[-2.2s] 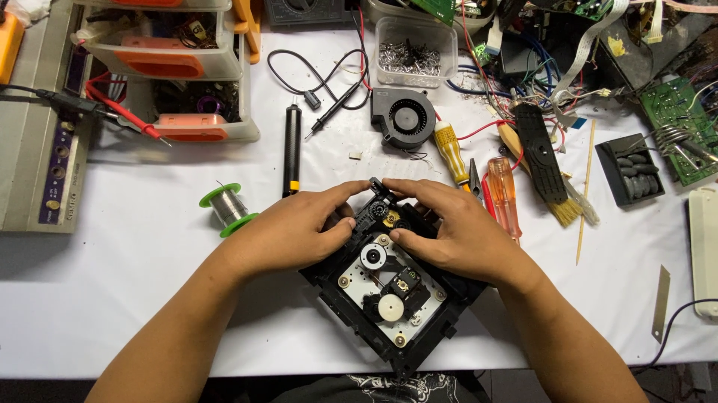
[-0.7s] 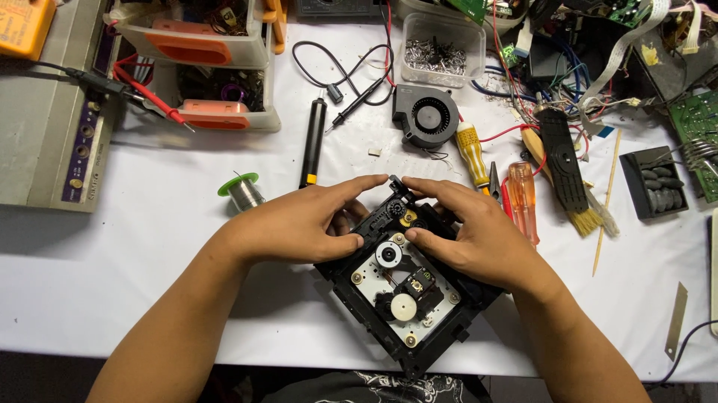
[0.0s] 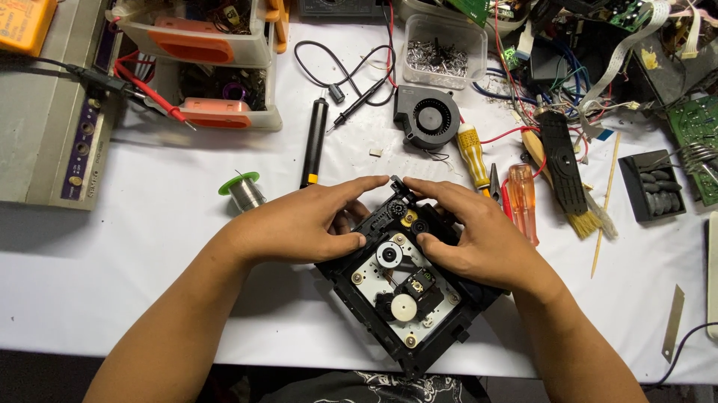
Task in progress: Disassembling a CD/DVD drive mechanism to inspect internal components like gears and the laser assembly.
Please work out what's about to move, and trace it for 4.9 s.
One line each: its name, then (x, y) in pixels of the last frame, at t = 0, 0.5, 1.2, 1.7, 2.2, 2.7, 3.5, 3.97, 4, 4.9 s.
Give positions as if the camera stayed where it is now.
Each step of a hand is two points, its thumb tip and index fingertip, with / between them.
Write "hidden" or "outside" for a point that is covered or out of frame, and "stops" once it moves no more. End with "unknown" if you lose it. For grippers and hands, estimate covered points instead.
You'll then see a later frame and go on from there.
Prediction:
black CD/DVD drive mechanism: (405, 280) (404, 280) (403, 280) (403, 279) (403, 278) (410, 275) (419, 244) (416, 240) (415, 240) (411, 238)
left hand: (361, 237)/(380, 179) (362, 238)/(381, 180) (361, 239)/(382, 181) (354, 230)/(381, 179) (359, 232)/(381, 180) (364, 240)/(380, 174) (373, 220)/(375, 160) (359, 198)/(364, 165) (357, 197)/(363, 164) (353, 199)/(371, 155)
right hand: (418, 236)/(403, 178) (410, 228)/(405, 174) (414, 235)/(405, 178) (407, 232)/(403, 175) (406, 235)/(403, 176) (414, 233)/(408, 171) (469, 190)/(462, 159) (494, 185)/(487, 168) (495, 183)/(489, 166) (416, 208)/(413, 191)

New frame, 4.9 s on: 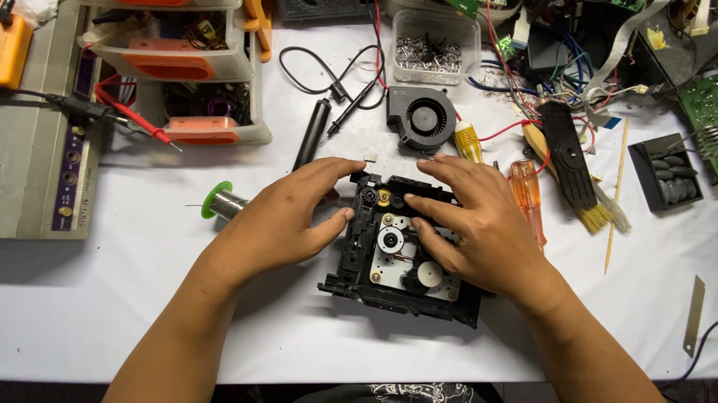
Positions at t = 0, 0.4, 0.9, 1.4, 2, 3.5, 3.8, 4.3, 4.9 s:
left hand: (345, 213)/(362, 166) (342, 210)/(361, 165) (341, 210)/(360, 165) (341, 211)/(359, 167) (341, 210)/(359, 165) (341, 212)/(361, 167) (340, 211)/(360, 167) (345, 210)/(361, 182) (362, 200)/(362, 186)
right hand: (412, 218)/(408, 201) (411, 225)/(406, 206) (410, 226)/(399, 211) (410, 221)/(406, 196) (412, 225)/(405, 201) (408, 227)/(390, 196) (408, 225)/(406, 206) (409, 225)/(401, 195) (412, 223)/(407, 198)

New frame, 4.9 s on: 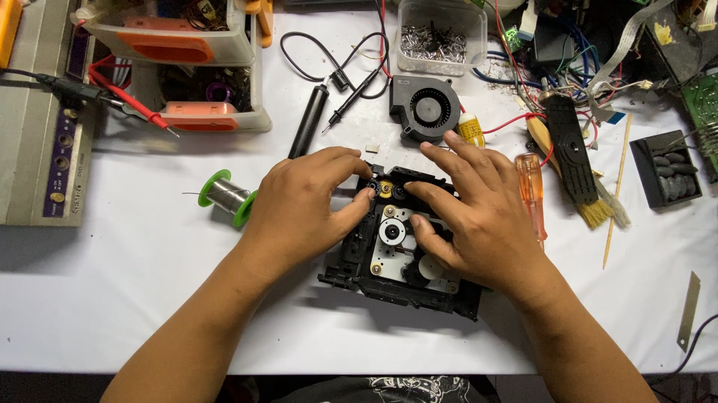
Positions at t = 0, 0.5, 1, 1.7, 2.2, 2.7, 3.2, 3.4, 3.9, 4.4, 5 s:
left hand: (365, 190)/(365, 176) (367, 189)/(366, 178) (367, 191)/(366, 177) (367, 189)/(366, 176) (368, 190)/(365, 178) (367, 190)/(366, 179) (355, 215)/(358, 169) (355, 228)/(367, 172) (356, 226)/(370, 171) (356, 228)/(370, 167) (357, 226)/(368, 158)

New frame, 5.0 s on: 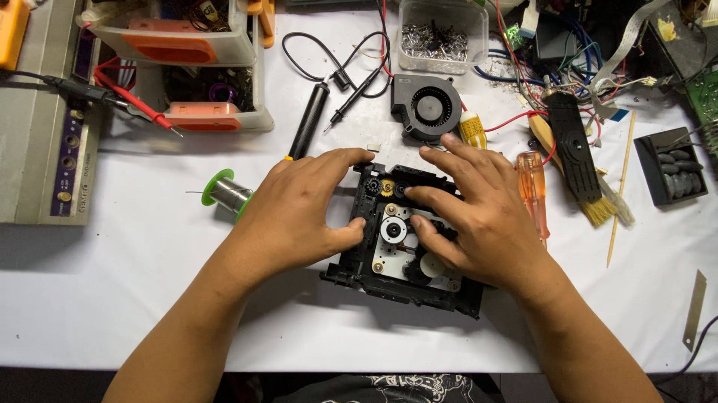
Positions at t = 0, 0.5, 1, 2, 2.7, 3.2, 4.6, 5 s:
left hand: (359, 224)/(369, 157) (359, 220)/(370, 166) (362, 210)/(371, 161) (361, 252)/(366, 203) (365, 245)/(368, 203) (364, 241)/(369, 200) stops
right hand: (413, 214)/(411, 193) (412, 213)/(413, 188) (413, 214)/(410, 186) (412, 213)/(410, 185) (412, 213)/(411, 185) (413, 213)/(413, 183) (415, 211)/(412, 183) (442, 195)/(434, 187)

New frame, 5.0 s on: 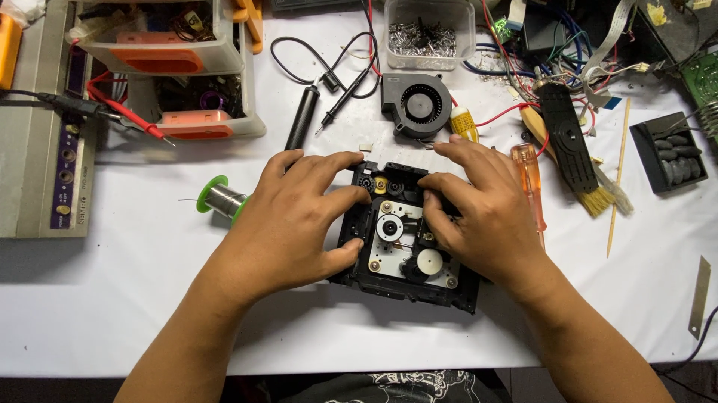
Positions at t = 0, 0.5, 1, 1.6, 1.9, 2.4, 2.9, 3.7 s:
right hand: (432, 192)/(425, 184) (422, 191)/(424, 183) (423, 191)/(423, 184) (424, 191)/(423, 184) (422, 190)/(423, 183) (424, 191)/(423, 184) (422, 191)/(423, 184) (529, 152)/(511, 135)

